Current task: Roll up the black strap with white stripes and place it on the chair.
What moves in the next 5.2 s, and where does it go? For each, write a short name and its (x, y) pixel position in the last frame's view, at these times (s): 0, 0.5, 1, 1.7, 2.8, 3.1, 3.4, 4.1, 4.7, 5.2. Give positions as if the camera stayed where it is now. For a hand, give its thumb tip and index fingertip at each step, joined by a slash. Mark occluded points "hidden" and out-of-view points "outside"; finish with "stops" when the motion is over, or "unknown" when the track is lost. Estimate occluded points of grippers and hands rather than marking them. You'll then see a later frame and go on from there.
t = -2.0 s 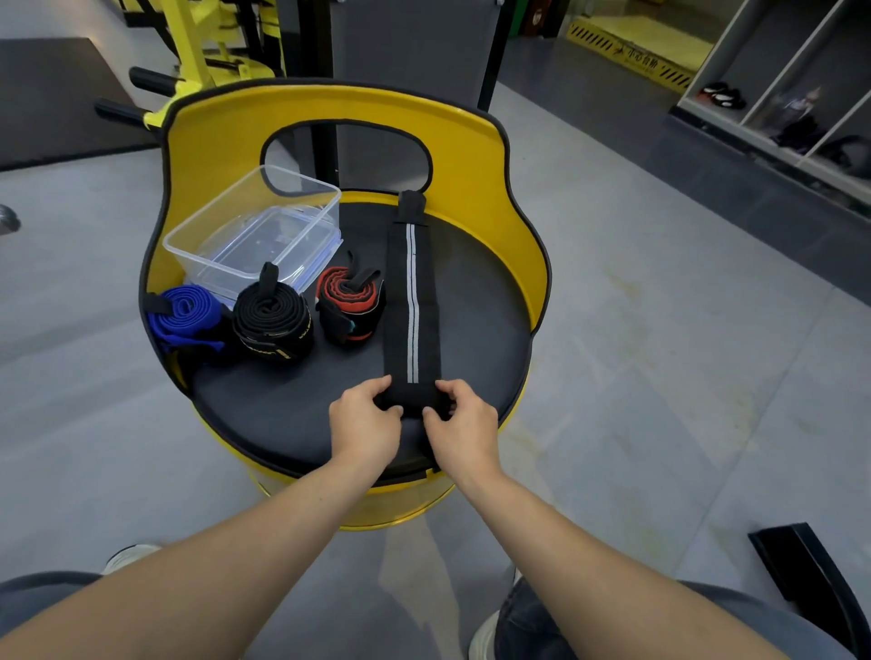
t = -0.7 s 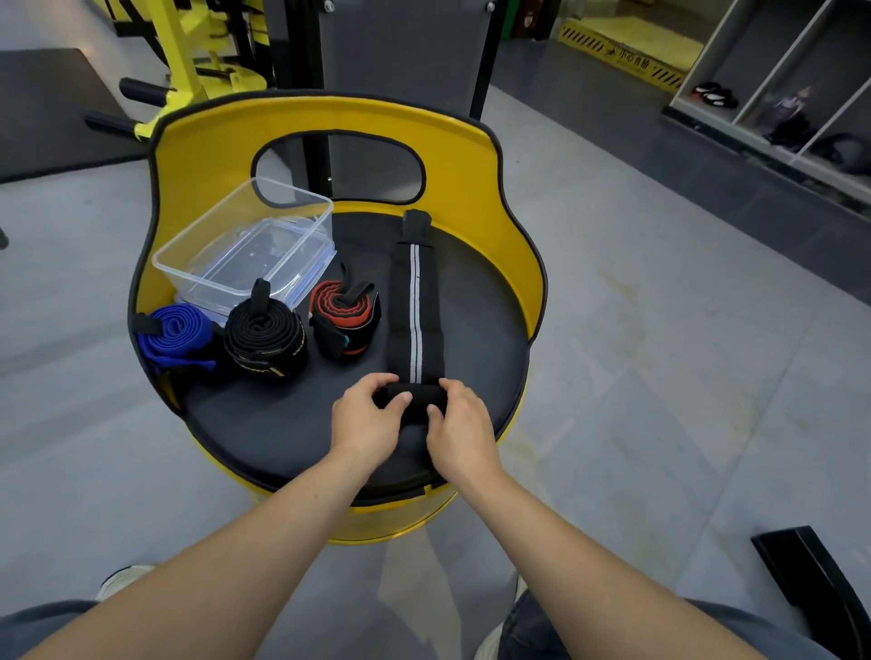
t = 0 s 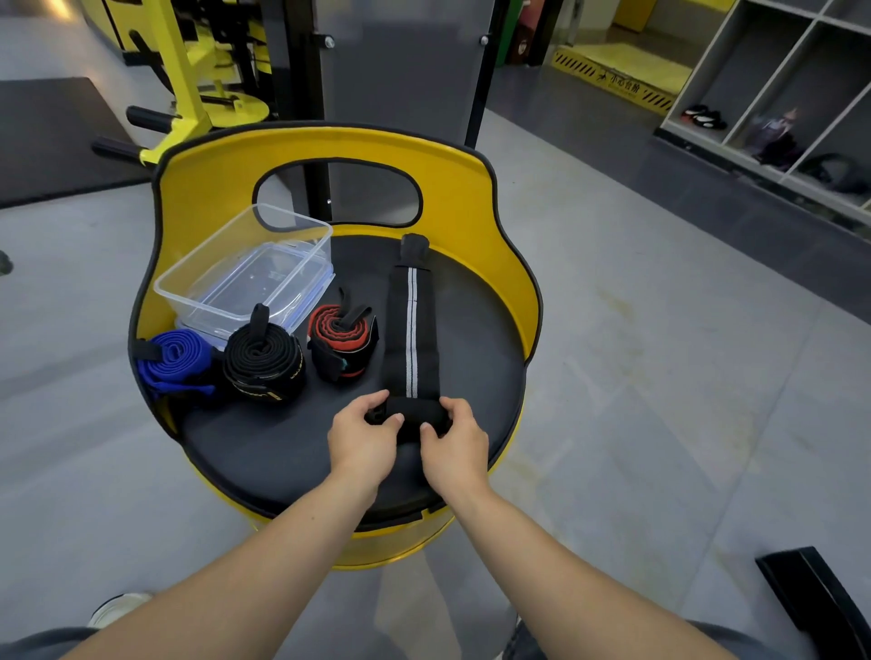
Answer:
left hand: (394, 412)/(383, 386) (391, 413)/(381, 401) (403, 414)/(396, 393) (393, 405)/(392, 394) (413, 395)/(400, 385) (411, 397)/(394, 378) (411, 407)/(400, 378) (398, 422)/(386, 398) (400, 412)/(389, 395) (407, 390)/(389, 371)
right hand: (430, 418)/(442, 396) (427, 418)/(435, 400) (416, 421)/(431, 399) (430, 407)/(438, 391) (430, 414)/(443, 382) (431, 409)/(450, 376) (429, 415)/(448, 379) (420, 424)/(437, 393) (426, 416)/(440, 392) (435, 382)/(441, 383)

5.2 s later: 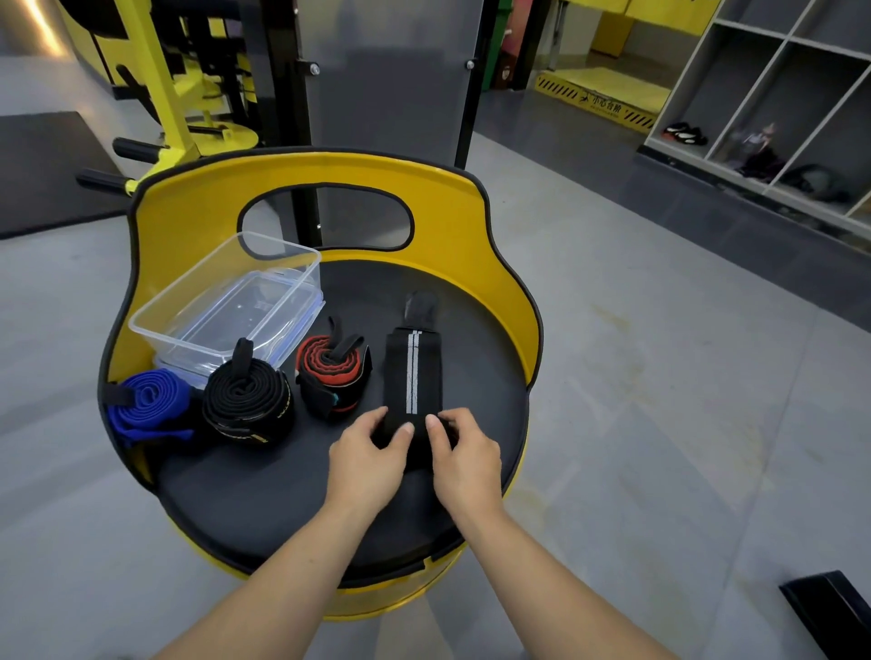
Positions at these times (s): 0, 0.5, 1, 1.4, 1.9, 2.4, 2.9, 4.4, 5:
black strap with white stripes: (412, 403) (415, 426) (415, 411) (413, 434) (417, 415) (407, 428) (408, 422) (412, 423) (413, 432)
left hand: (402, 425)/(383, 405) (397, 461)/(386, 434) (398, 418)/(382, 407) (388, 447)/(379, 432) (402, 442)/(388, 410) (397, 423)/(386, 457) (397, 437)/(385, 424) (406, 432)/(390, 414) (395, 428)/(386, 406)
right hand: (433, 416)/(439, 415) (428, 466)/(442, 439) (434, 421)/(447, 408) (426, 468)/(441, 435) (433, 422)/(437, 417) (426, 437)/(439, 415) (425, 426)/(438, 413) (433, 344)/(437, 342) (432, 434)/(425, 461)

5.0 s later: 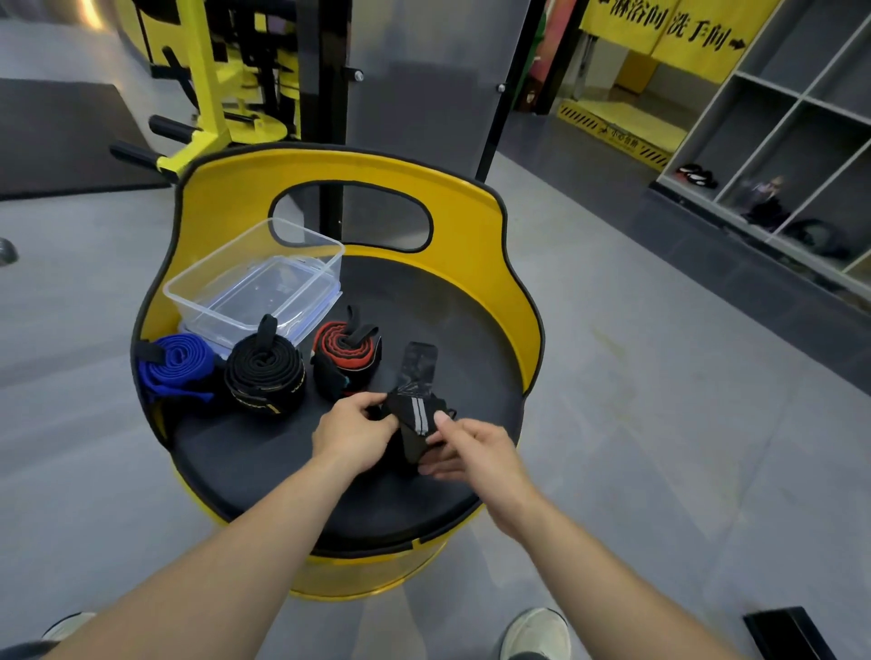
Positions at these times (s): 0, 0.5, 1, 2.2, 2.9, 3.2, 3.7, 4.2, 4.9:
black strap with white stripes: (418, 419) (419, 424) (417, 417) (414, 419) (427, 390) (408, 408) (390, 371) (399, 356) (425, 338)
left hand: (401, 414)/(393, 394) (393, 416)/(389, 397) (390, 414)/(389, 397) (392, 422)/(393, 405) (415, 388)/(405, 353) (393, 410)/(397, 379) (380, 365)/(384, 347) (384, 352)/(387, 356) (418, 344)/(410, 312)
right hand: (437, 421)/(427, 446) (413, 474)/(431, 476) (408, 445)/(451, 467) (431, 393)/(430, 417) (438, 393)/(433, 363) (419, 410)/(421, 371) (422, 356)/(412, 354) (414, 368)/(409, 368) (426, 344)/(453, 328)

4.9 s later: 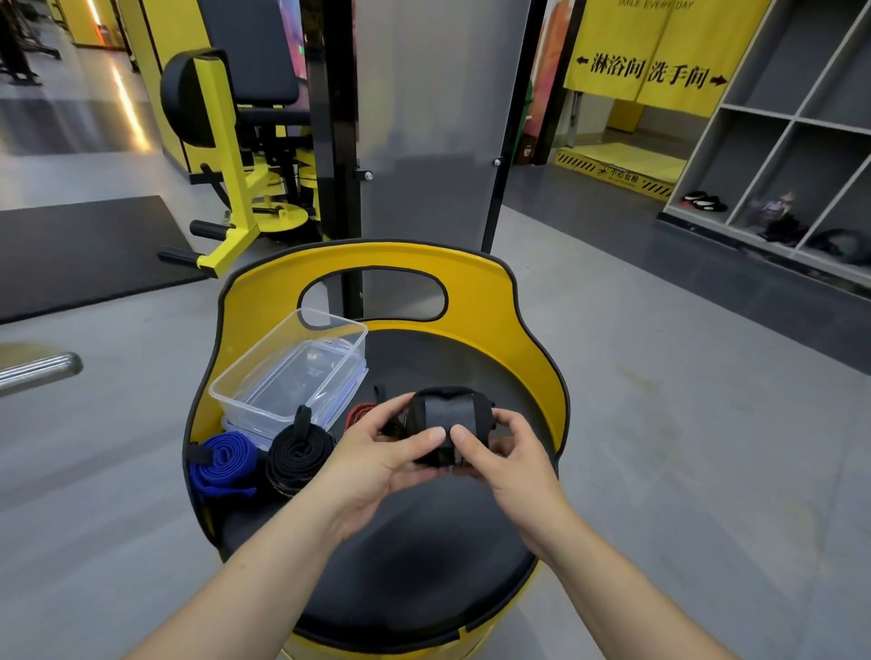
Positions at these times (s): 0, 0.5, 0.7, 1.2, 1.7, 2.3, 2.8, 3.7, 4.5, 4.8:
black strap with white stripes: (449, 423) (448, 399) (460, 413) (452, 421) (460, 437) (432, 487) (439, 489) (358, 505) (364, 447) (364, 447)
left hand: (443, 434)/(432, 398) (420, 403)/(449, 407) (431, 413)/(463, 441) (428, 411)/(444, 403) (423, 442)/(426, 427) (414, 512)/(412, 483) (420, 503)/(414, 498) (353, 542)/(332, 505) (360, 486)/(337, 448) (350, 471)/(345, 454)
right hand: (450, 431)/(474, 408) (454, 427)/(480, 381) (455, 435)/(473, 403) (473, 415)/(463, 406) (464, 443)/(479, 414) (427, 512)/(444, 461) (434, 510)/(444, 478) (360, 536)/(370, 479) (378, 474)/(380, 429) (379, 468)/(387, 420)

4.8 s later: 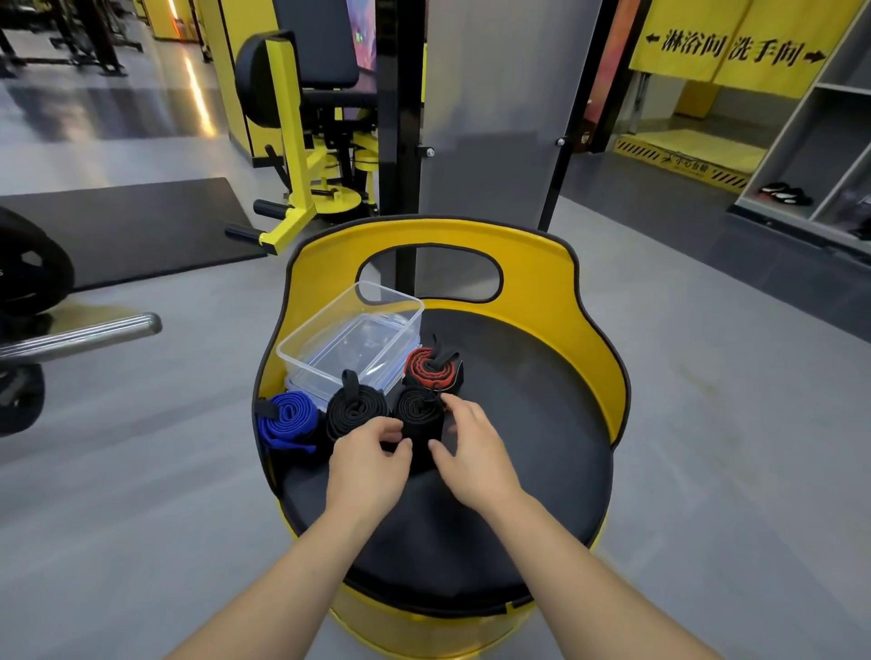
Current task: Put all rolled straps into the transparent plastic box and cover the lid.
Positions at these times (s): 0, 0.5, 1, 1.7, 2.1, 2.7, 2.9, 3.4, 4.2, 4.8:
transparent plastic box: (352, 343) (358, 339) (357, 347) (421, 242) (577, 365) (547, 485) (540, 470) (546, 464) (544, 462) (529, 440)
left hand: (405, 437)/(401, 421) (329, 350)/(310, 342) (315, 348)/(296, 358) (351, 266)/(338, 233) (451, 355)/(435, 262) (497, 490)/(510, 441) (466, 482)/(490, 442) (456, 466)/(467, 467) (503, 516)/(486, 513) (443, 416)/(445, 415)
right hand: (433, 438)/(442, 392) (409, 332)/(410, 313) (399, 316)/(405, 299) (521, 232)/(511, 217) (708, 333)/(695, 303) (612, 468)/(612, 447) (603, 448)/(602, 433) (572, 468)/(584, 458) (582, 484)/(586, 477) (537, 424)/(537, 406)

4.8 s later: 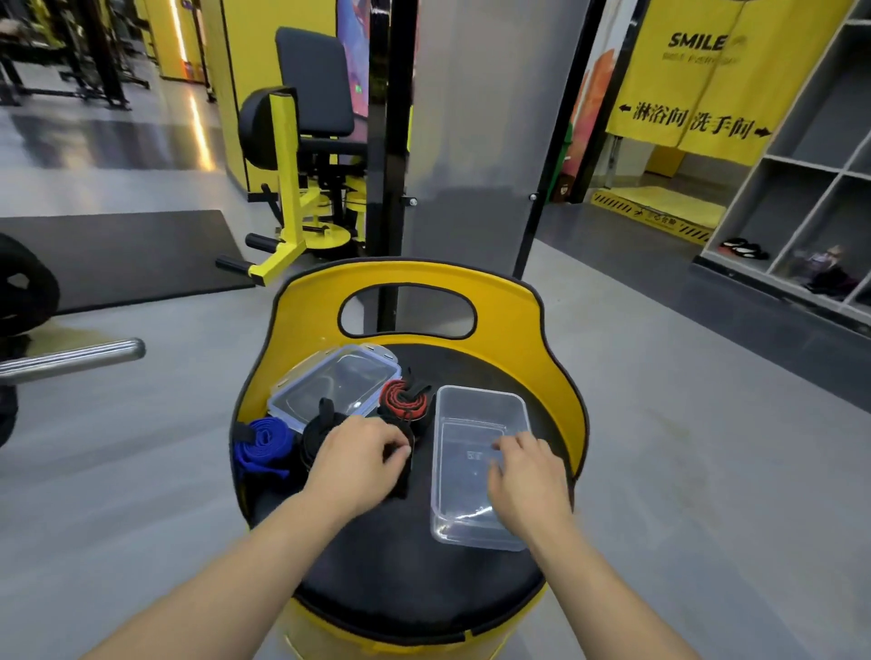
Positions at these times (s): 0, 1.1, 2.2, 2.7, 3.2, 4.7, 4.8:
black strap with white stripes: (399, 442) (441, 404) (442, 489) stops
rolled black strap with yellow markings: (323, 434) (323, 434) (323, 434) (323, 434) (323, 434) (349, 449) (348, 452)
left hand: (407, 442)/(410, 441) (438, 433)/(430, 361) (441, 519)/(449, 450) (445, 522)/(445, 449) (444, 525)/(450, 457) (372, 479)/(358, 407) (358, 497)/(358, 408)
right hand: (494, 452)/(496, 436) (428, 436)/(459, 370) (442, 533)/(444, 463) (449, 520)/(455, 460) (459, 520)/(458, 465) (466, 513)/(463, 468) (466, 513)/(463, 466)

